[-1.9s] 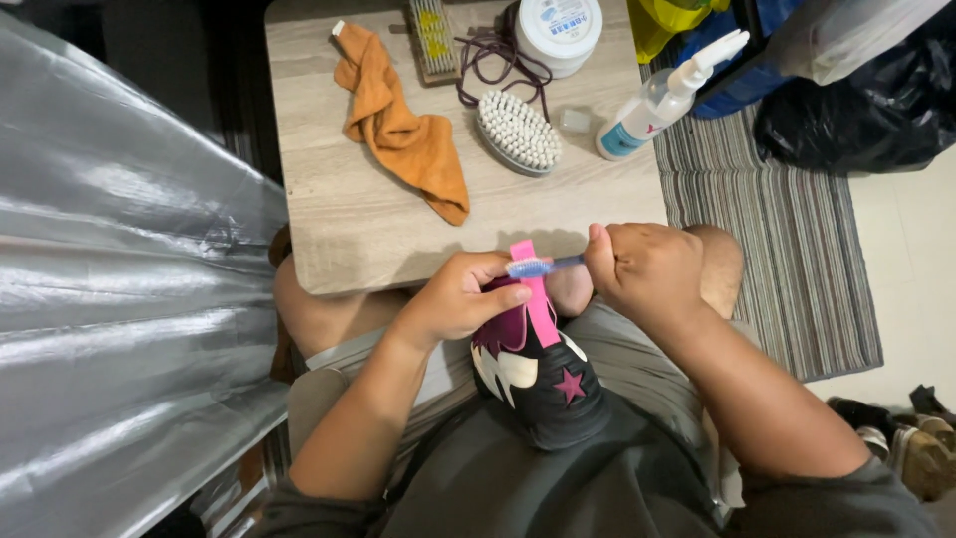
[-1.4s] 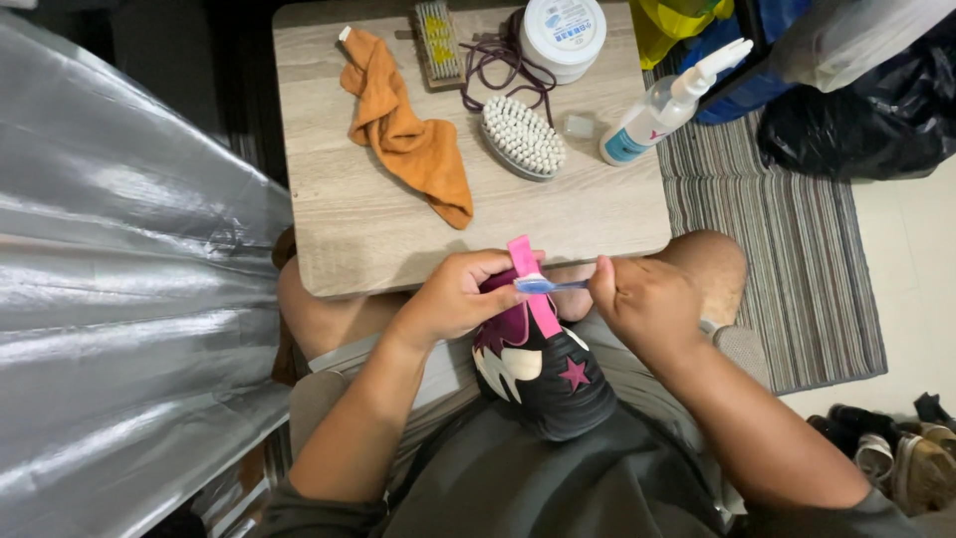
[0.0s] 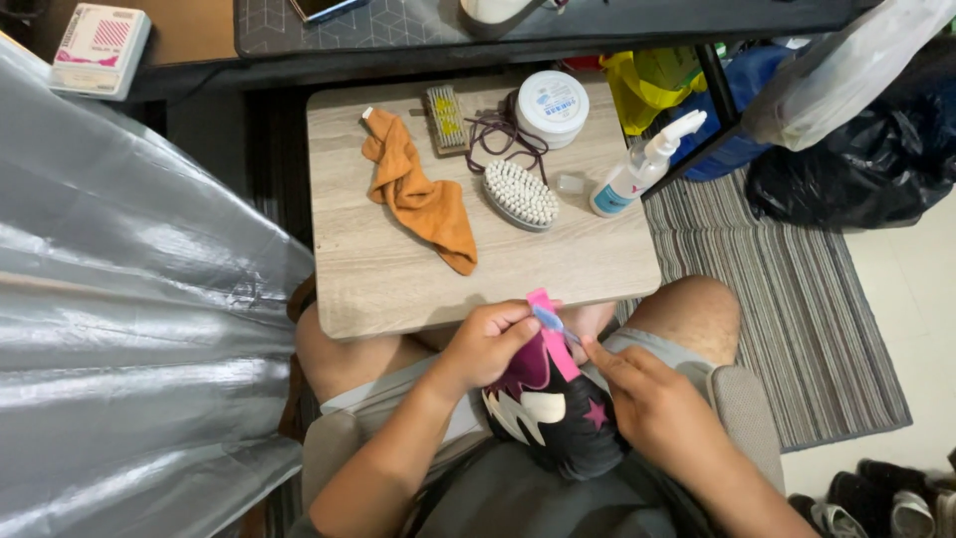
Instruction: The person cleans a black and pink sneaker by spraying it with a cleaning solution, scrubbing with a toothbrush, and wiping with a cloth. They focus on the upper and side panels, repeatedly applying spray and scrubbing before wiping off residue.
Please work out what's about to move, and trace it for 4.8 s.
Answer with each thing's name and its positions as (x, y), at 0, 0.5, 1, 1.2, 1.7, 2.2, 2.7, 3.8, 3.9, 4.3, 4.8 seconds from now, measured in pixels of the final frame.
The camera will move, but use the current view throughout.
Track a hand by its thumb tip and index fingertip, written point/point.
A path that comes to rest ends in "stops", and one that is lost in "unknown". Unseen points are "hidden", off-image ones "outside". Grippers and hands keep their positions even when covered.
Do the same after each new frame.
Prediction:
black and pink sneaker: (553, 398) (555, 399) (557, 403) (550, 390) (548, 391) (548, 391) (550, 389) (547, 387) (546, 383) (535, 366) (533, 369)
blue toothbrush: (580, 342) (581, 338) (576, 326) (582, 342) (579, 352) (578, 355) (581, 341) (561, 320) (558, 307) (596, 298) (554, 244)
left hand: (539, 321)/(559, 317) (545, 321)/(565, 319) (550, 327)/(565, 327) (532, 311)/(547, 318) (531, 312)/(546, 324) (530, 313)/(543, 324) (540, 307)/(547, 321) (529, 304)/(544, 314) (524, 307)/(536, 312) (501, 284)/(510, 302) (497, 281)/(498, 311)
right hand: (614, 382)/(586, 342) (614, 376)/(585, 338) (604, 368)/(579, 327) (623, 386)/(590, 344) (613, 391)/(587, 350) (615, 400)/(586, 354) (612, 375)/(590, 362) (586, 350)/(570, 343) (575, 338)/(561, 333) (609, 325)/(597, 290) (564, 253)/(561, 241)

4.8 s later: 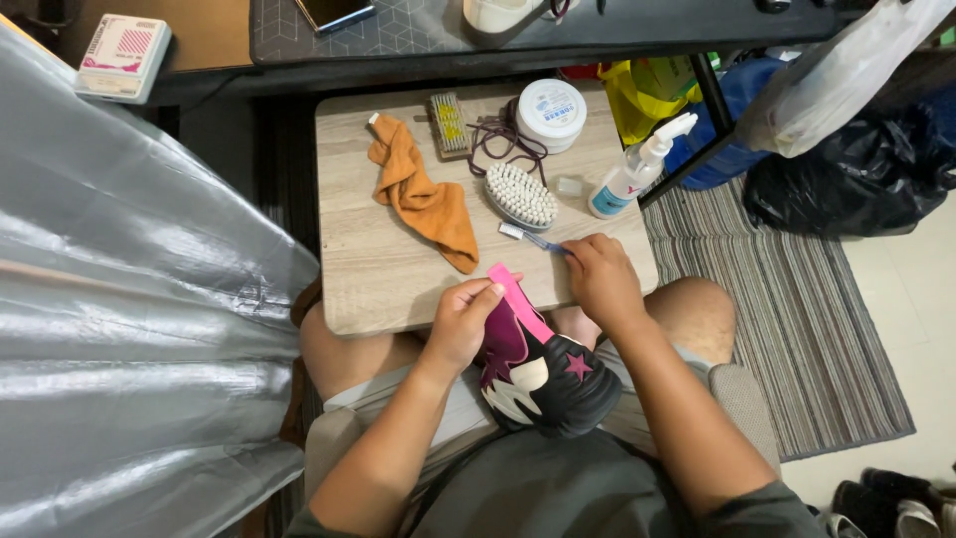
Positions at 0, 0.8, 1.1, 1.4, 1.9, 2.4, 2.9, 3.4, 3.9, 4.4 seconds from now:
black and pink sneaker: (542, 365) (543, 387) (546, 388) (534, 371) (532, 370) (533, 365) (532, 351) (531, 337) (519, 340) (522, 348)
spray bottle with blue label: (633, 175) (636, 172) (693, 203) (619, 342) (596, 335) (594, 325) (660, 150) (642, 152) stops
left hand: (508, 280)/(509, 308) (510, 299)/(519, 307) (510, 302)/(517, 313) (509, 277)/(509, 298) (494, 284)/(496, 309) (493, 284)/(493, 308) (488, 265)/(491, 295) (483, 259)/(490, 280) (475, 252)/(480, 265) (480, 260)/(491, 265)
right hand: (569, 258)/(566, 247) (620, 162)/(686, 118) (684, 179)/(746, 119) (593, 328)/(550, 281) (551, 317)/(512, 304) (552, 310)/(511, 293) (678, 110)/(726, 80) (647, 130)/(688, 111) (598, 216)/(625, 191) (590, 254)/(587, 243)

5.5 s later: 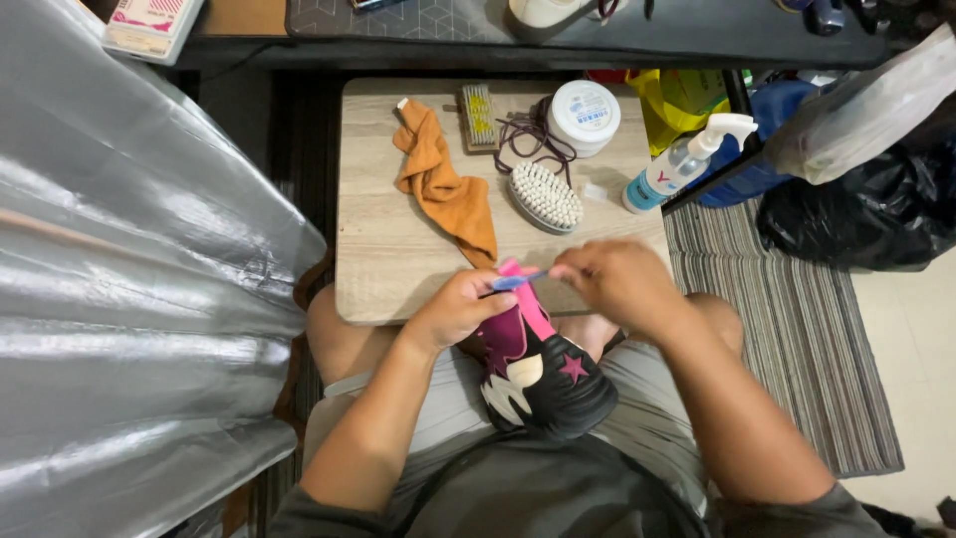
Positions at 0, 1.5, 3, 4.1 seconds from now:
black and pink sneaker: (544, 368) (550, 384) (552, 385) (548, 393)
blue toothbrush: (550, 272) (598, 256) (591, 267) (575, 304)
left hand: (523, 296)/(529, 286) (535, 299)/(557, 292) (541, 297)/(558, 305) (532, 378)/(555, 304)
right hand: (550, 275)/(553, 276) (600, 236)/(616, 273) (588, 243)/(603, 283) (571, 281)/(593, 319)

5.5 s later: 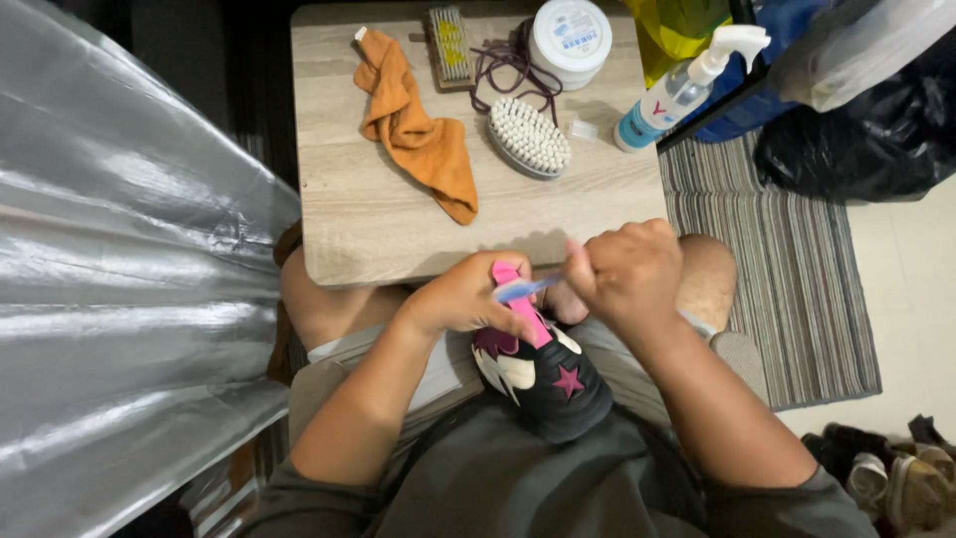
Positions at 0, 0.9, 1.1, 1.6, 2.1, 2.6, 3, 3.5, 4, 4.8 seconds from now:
blue toothbrush: (560, 278) (597, 251) (595, 268) (587, 253) (585, 244) (564, 269) (582, 256) (556, 288) (581, 264) (557, 306)
left hand: (542, 338)/(530, 295) (550, 345)/(547, 294) (558, 324)/(562, 282) (560, 338)/(548, 318) (550, 331)/(539, 315) (552, 330)/(532, 319) (550, 336)/(530, 324) (555, 337)/(535, 324) (558, 332)/(532, 321) (571, 336)/(544, 317)
right hand: (568, 242)/(598, 280) (600, 220)/(615, 270) (599, 236)/(617, 281) (595, 219)/(618, 256) (591, 209)/(620, 241) (568, 231)/(602, 258) (589, 223)/(621, 255) (563, 247)/(595, 276) (597, 229)/(622, 263) (570, 273)/(596, 297)

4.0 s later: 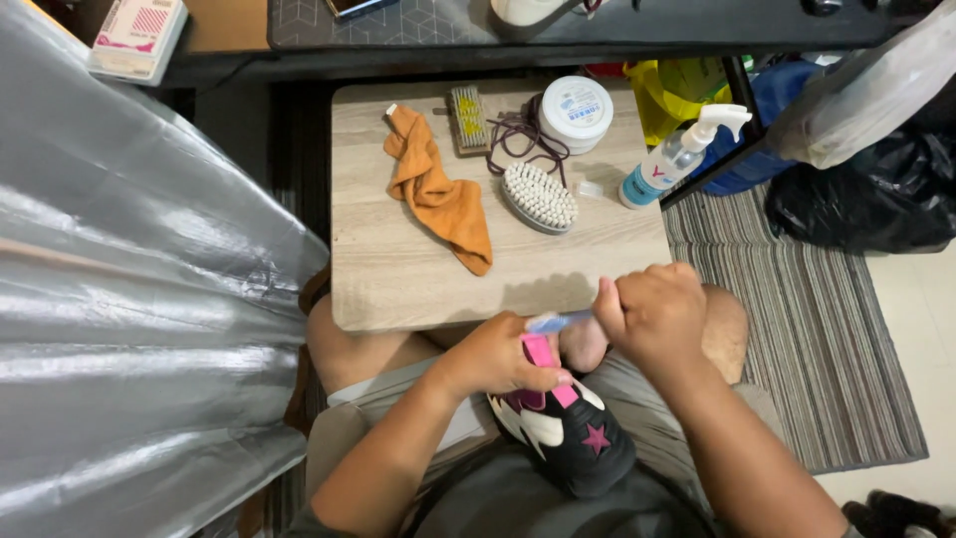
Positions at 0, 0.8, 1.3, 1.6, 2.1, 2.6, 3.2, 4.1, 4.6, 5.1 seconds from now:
blue toothbrush: (589, 315) (567, 356) (597, 309) (599, 316) (610, 375) (591, 373) (587, 370) (588, 333) (597, 309) (576, 342)
left hand: (568, 381)/(543, 370) (580, 385)/(554, 366) (568, 382)/(548, 369) (580, 386)/(558, 367) (556, 413)/(546, 362) (503, 340)/(539, 360) (501, 315)/(528, 351) (515, 355)/(558, 378) (557, 358)/(542, 368) (561, 366)/(540, 376)
right hand: (603, 283)/(628, 315) (578, 324)/(605, 347) (612, 287)/(631, 320) (611, 290)/(629, 323) (614, 343)/(638, 378) (593, 340)/(616, 370) (590, 337)/(619, 370) (590, 300)/(614, 328) (607, 278)/(634, 314) (585, 305)/(611, 337)

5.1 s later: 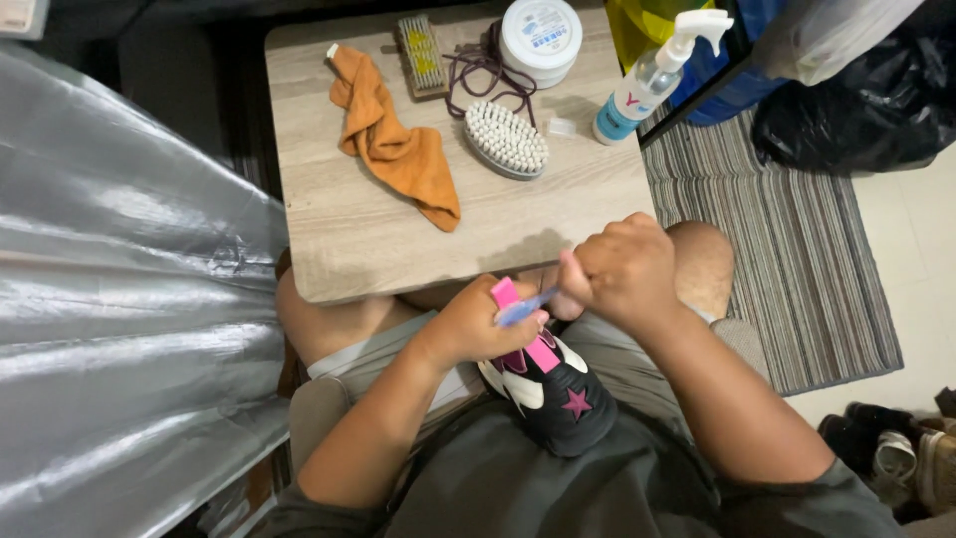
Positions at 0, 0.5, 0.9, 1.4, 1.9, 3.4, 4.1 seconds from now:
black and pink sneaker: (548, 383) (543, 376) (542, 375) (541, 377) (542, 381) (532, 370) (506, 383)
blue toothbrush: (557, 291) (559, 288) (561, 277) (605, 246) (574, 306) (578, 199) (548, 209)
left hand: (541, 318)/(520, 330) (544, 324)/(524, 320) (542, 321)/(527, 317) (545, 341)/(535, 319) (546, 361)/(535, 320) (487, 373)/(531, 317) (420, 370)/(488, 323)
right hand: (564, 252)/(594, 283) (564, 247)/(598, 280) (572, 240)/(599, 273) (610, 211)/(631, 256) (568, 267)/(609, 296) (596, 208)/(588, 200) (411, 214)/(402, 159)

